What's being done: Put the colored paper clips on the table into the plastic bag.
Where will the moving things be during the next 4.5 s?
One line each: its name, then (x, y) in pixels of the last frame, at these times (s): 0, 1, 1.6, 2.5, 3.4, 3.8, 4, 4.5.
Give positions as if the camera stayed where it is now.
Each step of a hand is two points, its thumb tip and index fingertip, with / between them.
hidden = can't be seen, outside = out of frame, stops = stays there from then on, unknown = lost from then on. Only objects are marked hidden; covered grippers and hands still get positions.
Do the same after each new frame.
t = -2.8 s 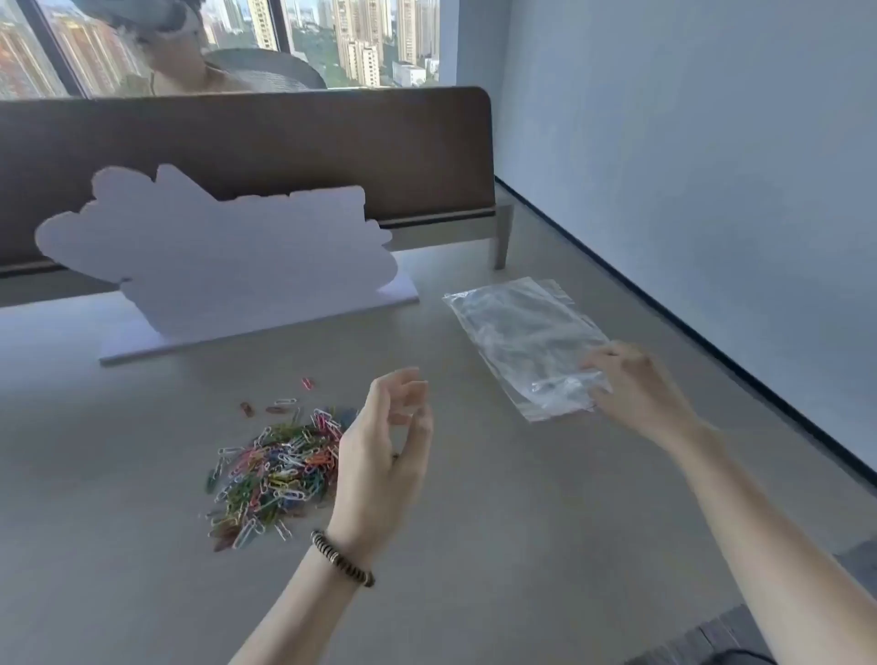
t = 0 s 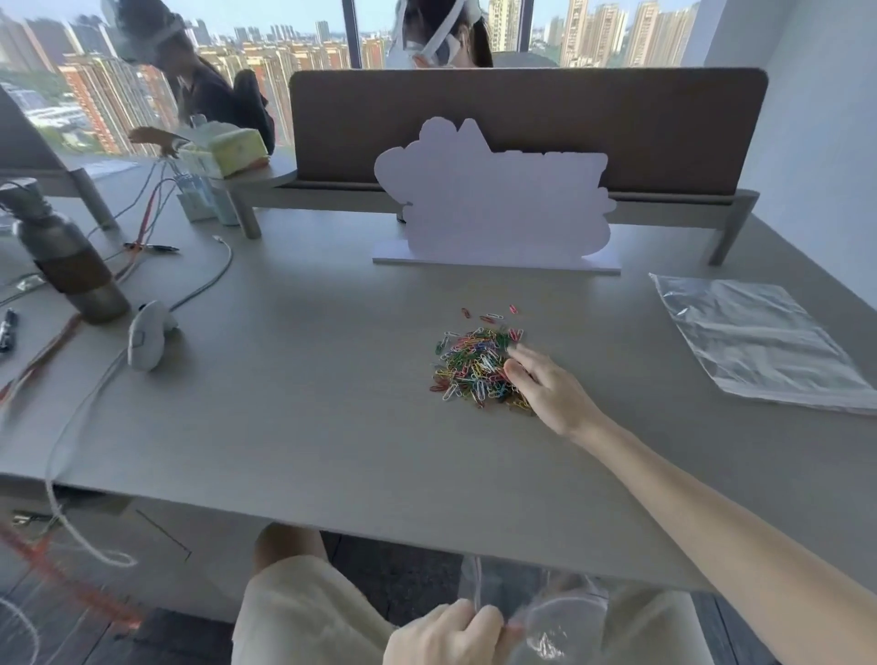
transparent plastic zip bag: (537, 614) outside outside outside (431, 660) (424, 653) (428, 653) (433, 662)
pile of colored paper clips: (480, 365) (471, 388) (467, 422) (457, 423) (454, 418) (450, 419) (456, 416) (456, 413)
left hand: (495, 561)/(470, 606) outside (481, 633)/(441, 662) (453, 616)/(415, 639) (433, 616)/(404, 632) (428, 617)/(399, 631) (432, 621)/(405, 634) (440, 628)/(409, 642)
right hand: (507, 364)/(507, 347) (480, 412)/(476, 396) (488, 433)/(465, 421) (496, 462)/(475, 466) (427, 475)/(403, 453) (423, 506)/(392, 516) (467, 477)/(448, 481) (456, 489)/(420, 473)

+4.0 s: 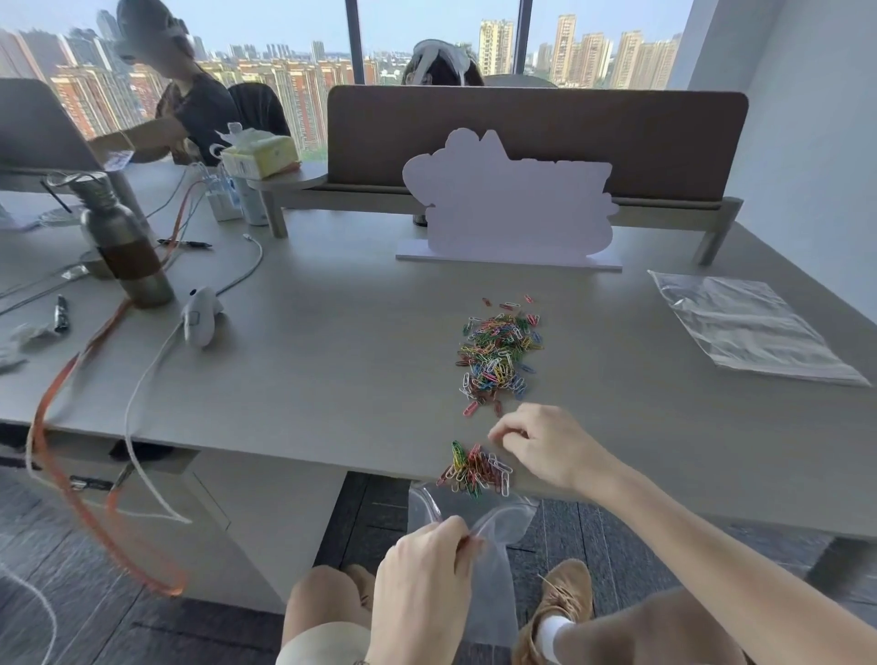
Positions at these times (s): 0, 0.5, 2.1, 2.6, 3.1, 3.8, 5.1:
transparent plastic zip bag: (485, 562) (491, 566) hidden (520, 546) (501, 564) (479, 559) (468, 562)
pile of colored paper clips: (493, 377) (494, 374) (491, 363) (475, 381) (472, 405) (466, 408) (453, 408)
right hand: (506, 427)/(487, 433) (497, 436)/(463, 425) (493, 305)/(495, 306) (490, 372)/(479, 368) (520, 417)/(530, 441) (517, 403)/(503, 402) (483, 458)/(460, 452)

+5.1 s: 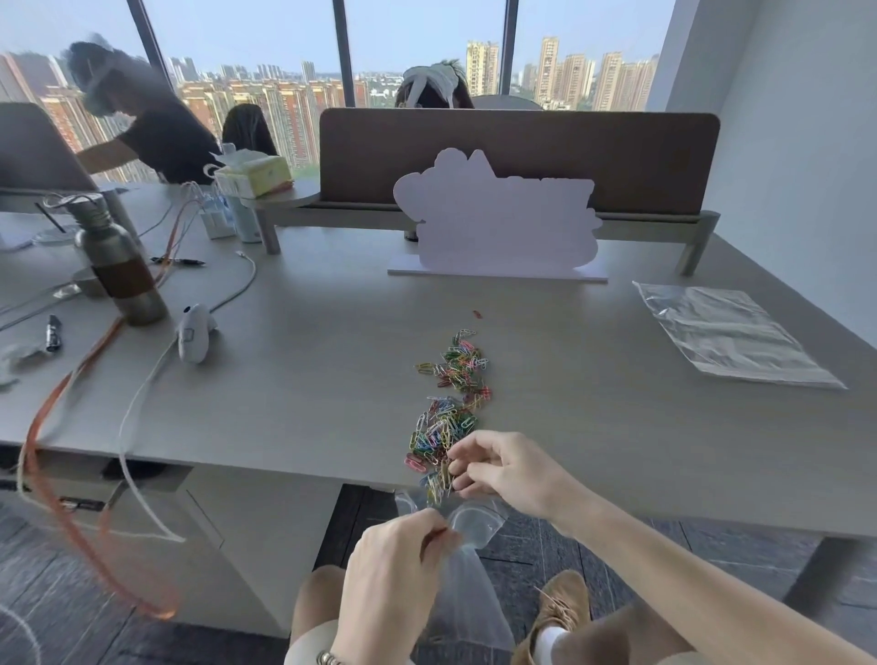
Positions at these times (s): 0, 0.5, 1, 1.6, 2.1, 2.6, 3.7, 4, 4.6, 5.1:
right hand: (477, 467)/(454, 462) (476, 416)/(456, 407) (471, 437)/(453, 438) (478, 416)/(459, 415) (441, 453)/(403, 463) (455, 458)/(420, 461) (482, 460)/(447, 459) (447, 418)/(417, 407) (432, 466)/(393, 459) (503, 389)/(491, 379)

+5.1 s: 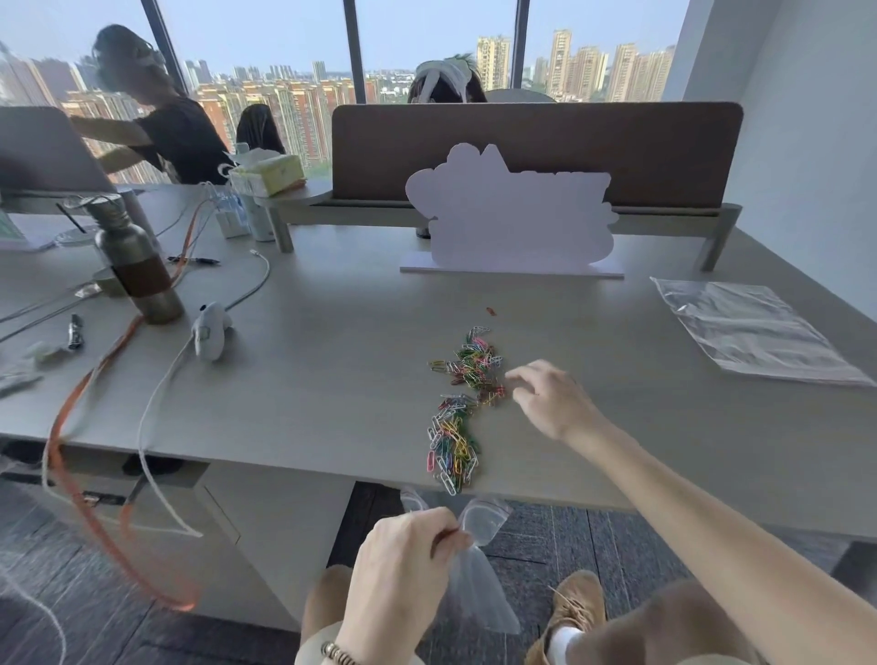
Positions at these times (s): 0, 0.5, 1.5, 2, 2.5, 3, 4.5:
transparent plastic zip bag: (471, 565) (485, 548) (477, 545) (476, 556) (477, 558) (478, 566) (460, 565)
pile of colored paper clips: (459, 417) (460, 421) (453, 432) (454, 443) (447, 443) (458, 438) (439, 441)
right hand: (518, 387)/(506, 376) (486, 316)/(498, 309) (439, 363)/(423, 379) (448, 392)/(423, 421) (428, 445)/(412, 461) (516, 412)/(506, 416) (473, 444)/(453, 450)

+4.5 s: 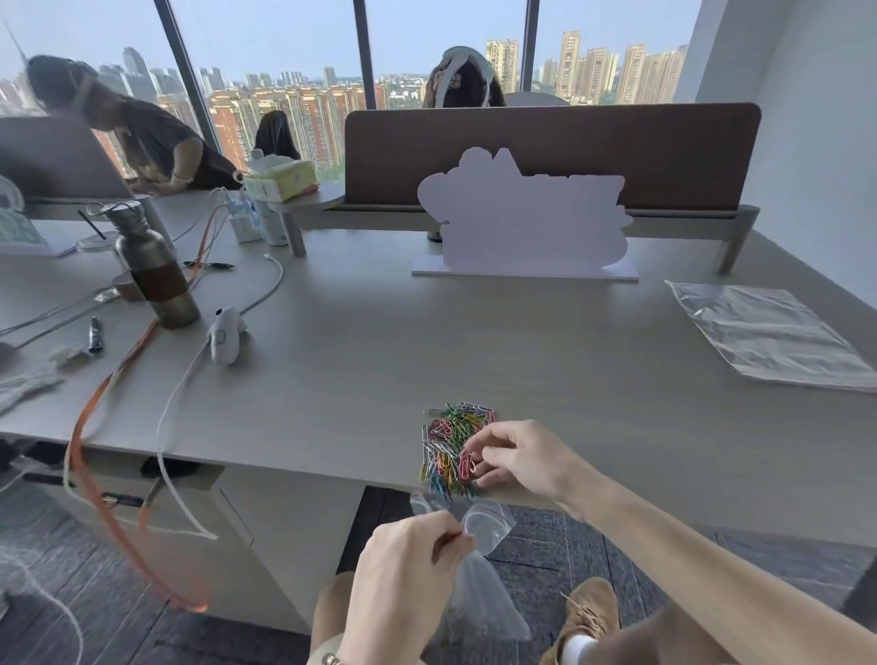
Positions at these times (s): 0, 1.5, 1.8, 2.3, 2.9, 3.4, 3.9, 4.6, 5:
transparent plastic zip bag: (477, 573) (477, 573) (475, 574) (467, 573) (455, 571) (461, 578) (459, 574) (447, 570) (447, 568)
pile of colored paper clips: (454, 447) (444, 448) (443, 448) (441, 446) (427, 459) (426, 462) (426, 458) (425, 464) (431, 456)
left hand: (484, 538)/(468, 535) (482, 533)/(467, 528) (481, 534)/(466, 531) (474, 535)/(455, 532) (465, 533)/(448, 528) (469, 534)/(451, 535) (467, 537)/(453, 531) (447, 533)/(434, 524) (453, 532)/(439, 527)
right hand: (488, 451)/(468, 456) (516, 427)/(493, 427) (501, 448)/(484, 456) (486, 406)/(464, 392) (470, 445)/(448, 445) (472, 456)/(460, 465) (478, 415)/(453, 402) (415, 469)/(382, 470) (456, 437)/(436, 444)

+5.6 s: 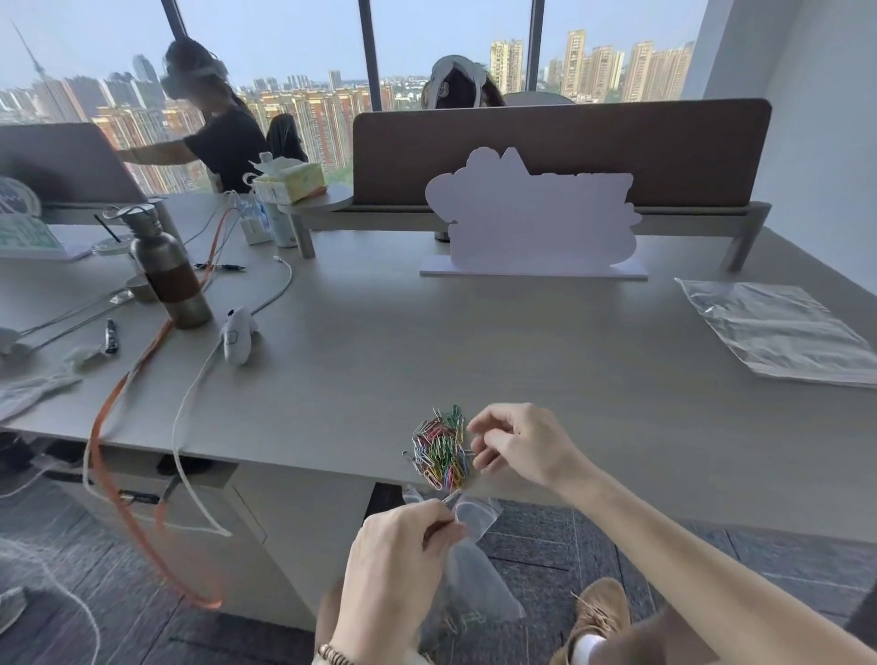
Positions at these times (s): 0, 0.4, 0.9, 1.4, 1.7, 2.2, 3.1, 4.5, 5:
transparent plastic zip bag: (469, 568) (461, 565) (461, 566) (464, 567) (460, 565) (457, 566) (450, 564) stops
pile of colored paper clips: (441, 450) (440, 452) (435, 459) (432, 458) (431, 458) (421, 453) (426, 469) (419, 462) (426, 475)
left hand: (474, 528)/(460, 519) (470, 528)/(456, 520) (470, 524)/(454, 522) (468, 522)/(453, 521) (466, 525)/(453, 518) (464, 526)/(449, 522) (456, 524)/(441, 518) stops
right hand: (497, 433)/(474, 437) (480, 415)/(449, 406) (497, 437)/(462, 429) (496, 432)/(469, 436) (486, 421)/(456, 421) (488, 427)/(453, 427) (425, 448)/(393, 453) (447, 438)/(421, 438) (440, 453)/(395, 442)

